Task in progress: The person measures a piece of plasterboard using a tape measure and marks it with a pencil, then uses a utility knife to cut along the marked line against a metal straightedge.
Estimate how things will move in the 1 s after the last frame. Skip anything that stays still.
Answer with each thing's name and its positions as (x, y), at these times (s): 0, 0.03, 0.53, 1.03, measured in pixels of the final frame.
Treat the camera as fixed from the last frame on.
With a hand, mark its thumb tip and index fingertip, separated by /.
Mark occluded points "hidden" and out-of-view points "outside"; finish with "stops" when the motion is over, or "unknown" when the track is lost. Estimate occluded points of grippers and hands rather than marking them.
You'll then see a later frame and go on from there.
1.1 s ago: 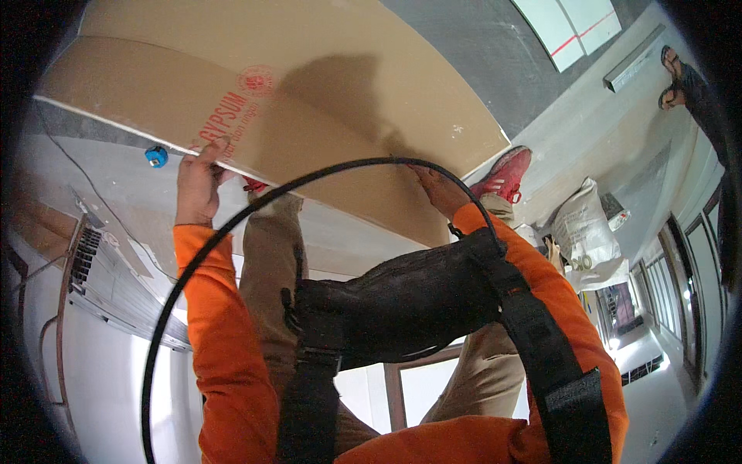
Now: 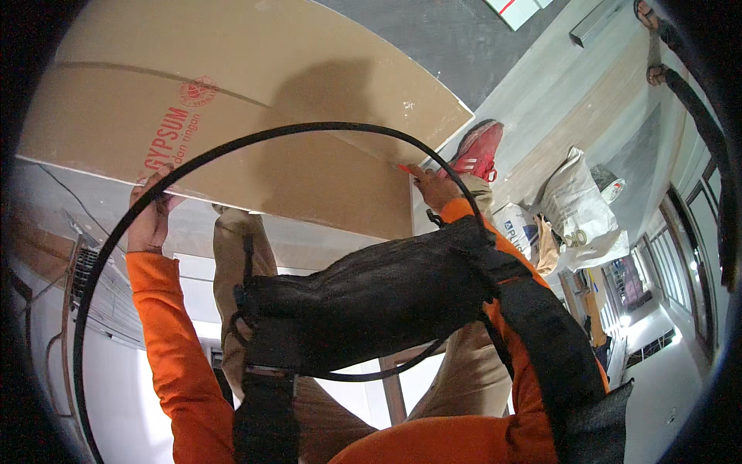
brown plasterboard strip with red GYPSUM lettering: (215, 148) (215, 151) (186, 209) (118, 310)
red utility knife: (407, 169) (405, 172) (474, 180) (557, 195)
left hand: (161, 175)/(167, 169) (160, 174)/(167, 167) (125, 243)/(130, 235) (136, 353)/(131, 340)
right hand: (418, 184)/(411, 168) (419, 184)/(411, 167) (442, 195)/(442, 180) (546, 212)/(555, 196)

